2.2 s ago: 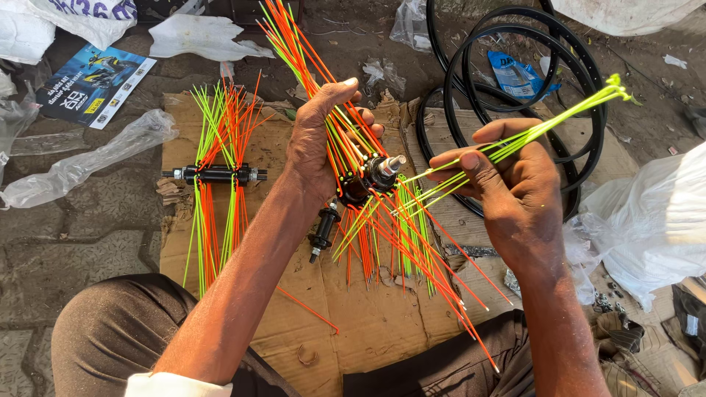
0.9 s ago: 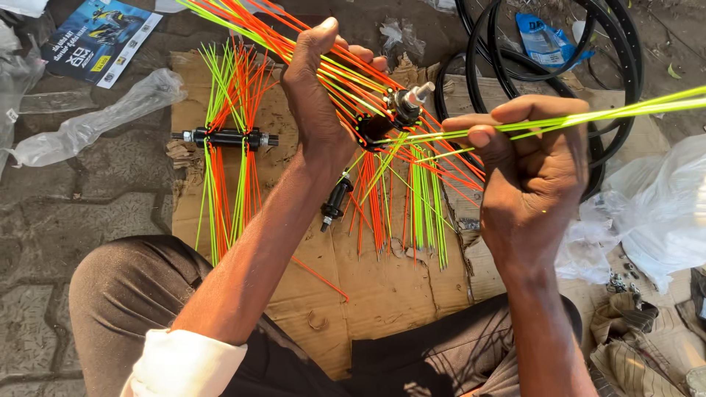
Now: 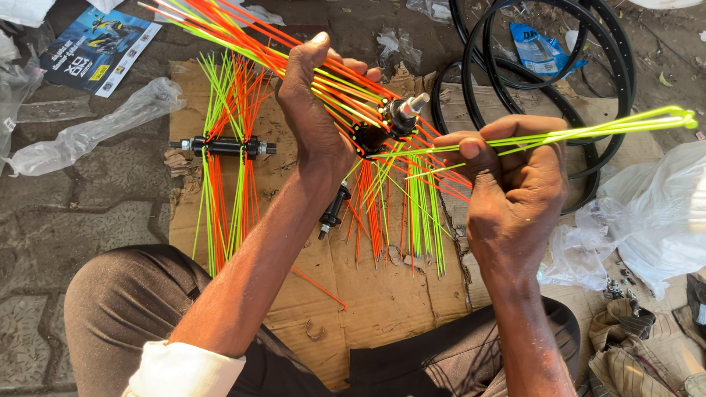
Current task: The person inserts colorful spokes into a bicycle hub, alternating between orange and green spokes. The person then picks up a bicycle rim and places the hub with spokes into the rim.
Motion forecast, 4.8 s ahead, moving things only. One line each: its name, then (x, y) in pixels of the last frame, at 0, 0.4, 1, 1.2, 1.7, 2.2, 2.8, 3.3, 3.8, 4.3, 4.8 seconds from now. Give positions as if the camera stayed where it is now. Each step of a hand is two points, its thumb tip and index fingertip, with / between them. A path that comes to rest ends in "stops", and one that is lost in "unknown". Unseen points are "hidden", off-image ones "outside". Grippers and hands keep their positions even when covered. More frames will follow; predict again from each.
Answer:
black hub with orange and green spokes: (384, 127) (381, 130) (368, 120) (371, 121) (369, 131) (361, 117) (368, 125) (372, 126) (373, 129) (393, 138) (407, 106)
small bunch of green spokes: (535, 141) (446, 125) (562, 69) (557, 70) hidden hidden hidden hidden hidden hidden hidden
single green spoke: hidden hidden hidden hidden hidden hidden (570, 119) (550, 123) (487, 129) hidden hidden
left hand: (314, 41)/(334, 59) (316, 40)/(332, 59) (298, 21)/(318, 44) (308, 26)/(325, 44) (334, 16)/(334, 17) (311, 1)/(317, 21) (318, 9)/(327, 28) (322, 11)/(333, 30) (322, 14)/(338, 29) (419, 12)/(402, 10) outside
right hand: (471, 140)/(491, 134) (447, 163)/(449, 149) (529, 48)/(574, 44) (514, 36)/(552, 36) (461, 151)/(452, 150) (422, 199)/(427, 196) (574, 107)/(609, 97) (487, 123)/(518, 123) (424, 158)/(434, 125) (431, 214)/(417, 127) (399, 149)/(379, 140)

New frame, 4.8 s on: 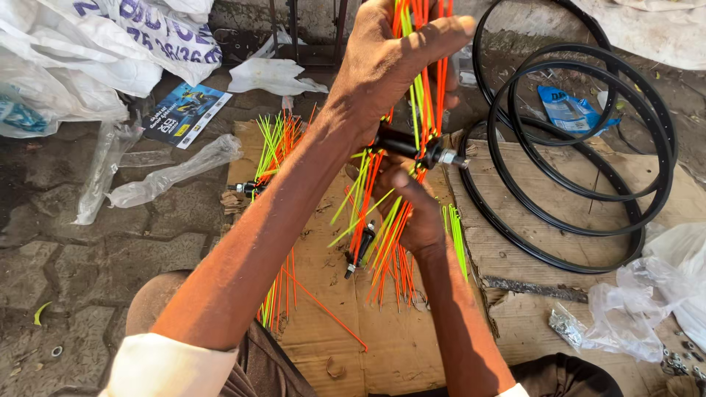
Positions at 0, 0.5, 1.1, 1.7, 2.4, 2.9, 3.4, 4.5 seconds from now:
black hub with orange and green spokes: (402, 143) (402, 132) (297, 147) (265, 163) (243, 151) stops
black bicycle hub: (360, 247) (360, 247) (360, 247) (360, 247) (346, 232) (319, 177) (314, 183) (337, 206)
single orange spoke: (328, 313) (328, 313) (328, 313) (328, 313) (307, 289) (365, 313) (330, 260) hidden
single green spoke: hidden hidden (368, 188) (368, 188) (368, 188) (368, 188) (368, 188) (428, 203)
left hand: (469, 25)/(454, 33) (448, 29)/(432, 31) (316, 94)/(292, 97) (277, 118)/(248, 93) (354, 232)/(340, 229) (328, 166)/(326, 175) (328, 175)/(327, 181) (349, 199)/(347, 203)
right hand: (401, 181)/(386, 173) (382, 176)/(355, 140) (275, 265)/(276, 248) (242, 288)/(254, 272) (325, 304)/(331, 302) (366, 314)/(368, 316) (355, 287)/(358, 280) (442, 233)/(438, 242)

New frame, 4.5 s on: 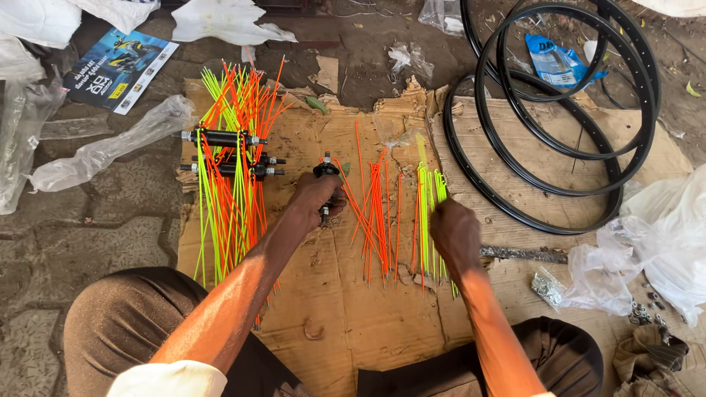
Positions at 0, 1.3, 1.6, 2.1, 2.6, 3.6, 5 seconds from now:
black bicycle hub: (327, 190) (344, 96) (338, 110) (357, 112) (365, 112) (377, 121) (386, 130)
bunch of orange spokes: (377, 215) (450, 180) (463, 194) (422, 198) (392, 211) (383, 224) (595, 106)
left hand: (340, 183)/(338, 187) (357, 105)/(356, 95) (353, 114)/(350, 102) (368, 124)/(372, 105) (372, 120)/(376, 96) (378, 131)/(386, 107) (388, 136)/(397, 118)
right hand: (441, 213)/(437, 221) (435, 210)/(431, 200) (456, 206)/(439, 203) (414, 185)/(417, 181) (384, 214)/(376, 213) (369, 233)/(363, 212) (576, 71)/(591, 78)

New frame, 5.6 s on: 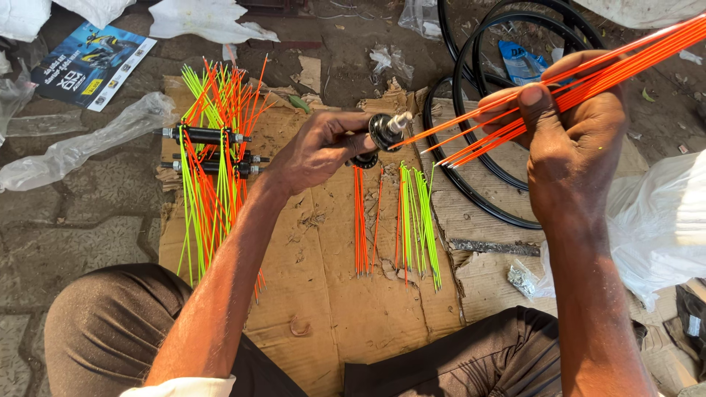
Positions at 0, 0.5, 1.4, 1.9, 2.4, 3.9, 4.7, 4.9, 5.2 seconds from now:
black bicycle hub: (377, 138) (378, 139) (384, 128) (384, 133) (383, 134) (392, 133) (392, 130) (391, 132) (395, 136)
bunch of orange spokes: (563, 94) (552, 96) (570, 99) (563, 85) (551, 82) (577, 98) (573, 104) (570, 95) (478, 100)
left hand: (381, 144)/(392, 135) (382, 149)/(384, 124) (384, 139)/(383, 123) (385, 147)/(384, 127) (382, 151)/(380, 130) (391, 149)/(395, 125) (391, 143)/(390, 121) (390, 150)/(391, 124) (388, 152)/(399, 126)
right hand: (529, 85)/(543, 83) (525, 100)/(526, 83) (553, 78)/(581, 73) (527, 69)/(549, 67) (511, 79)/(524, 73) (546, 78)/(569, 67) (535, 91)/(566, 83) (536, 84)/(559, 77) (459, 143)/(463, 134)

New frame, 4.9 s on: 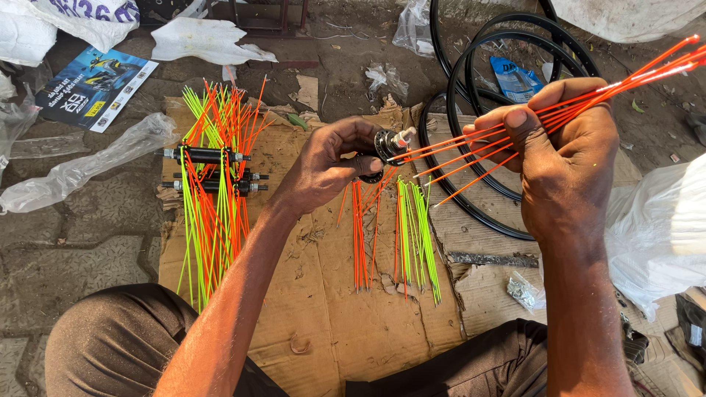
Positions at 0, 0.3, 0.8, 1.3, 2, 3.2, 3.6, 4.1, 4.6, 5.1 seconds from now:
black bicycle hub: (384, 151) (388, 155) (384, 133) (383, 132) (385, 136) (389, 136) (385, 133) (381, 132) (380, 134) (386, 137)
bunch of orange spokes: (552, 117) (466, 121) (544, 120) (526, 126) (540, 109) (526, 121) (394, 160) hidden hidden hidden
single orange spoke: hidden hidden hidden hidden hidden hidden hidden hidden (539, 135) (524, 130)
left hand: (383, 168)/(383, 143) (381, 171)/(391, 146) (380, 150)/(380, 120) (381, 151)/(380, 121) (381, 154)/(383, 125) (383, 150)/(394, 122) (376, 142)/(389, 117) (367, 140)/(388, 116) (367, 141)/(389, 120) (367, 144)/(395, 121)
right hand: (519, 107)/(541, 99) (449, 162)/(453, 153) (502, 121)/(526, 103) (484, 123)/(510, 111) (489, 110)/(499, 101) (494, 105)/(510, 100) (424, 192)/(422, 185) (387, 232)/(398, 224) (504, 146)/(520, 138) (486, 136)/(503, 129)

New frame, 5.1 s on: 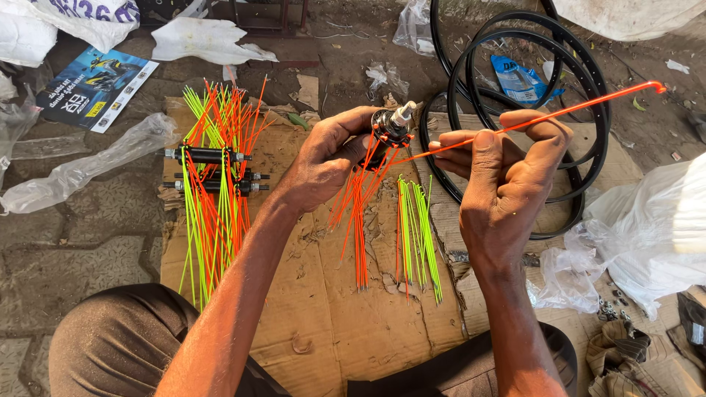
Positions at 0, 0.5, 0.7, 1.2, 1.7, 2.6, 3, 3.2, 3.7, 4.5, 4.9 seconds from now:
black bicycle hub: (385, 135) (384, 137) (383, 134) (385, 139) (380, 130) (392, 138) (384, 132) (383, 141) (372, 154) (368, 141) (362, 126)
bunch of green spokes: (417, 236) (417, 236) (417, 236) (417, 236) (417, 236) (417, 236) (417, 236) (417, 236) (417, 236) (494, 221) (531, 231)
left hand: (366, 142)/(393, 118) (374, 145)/(394, 122) (374, 139)/(392, 124) (372, 145)/(398, 122) (366, 134)/(389, 112) (379, 146)/(403, 122) (370, 142)/(406, 119) (366, 129)/(384, 119) (380, 180)/(384, 143) (375, 165)/(386, 130) (369, 154)/(378, 121)
right hand: (486, 132)/(503, 124) (483, 132)/(506, 125) (481, 133)/(500, 122) (363, 236)/(372, 226) (438, 185)/(435, 172) (390, 197)/(415, 129) (347, 240)/(341, 223) (393, 242)/(379, 232) (430, 223)/(428, 222) (475, 218)/(471, 214) (493, 225)/(488, 217)

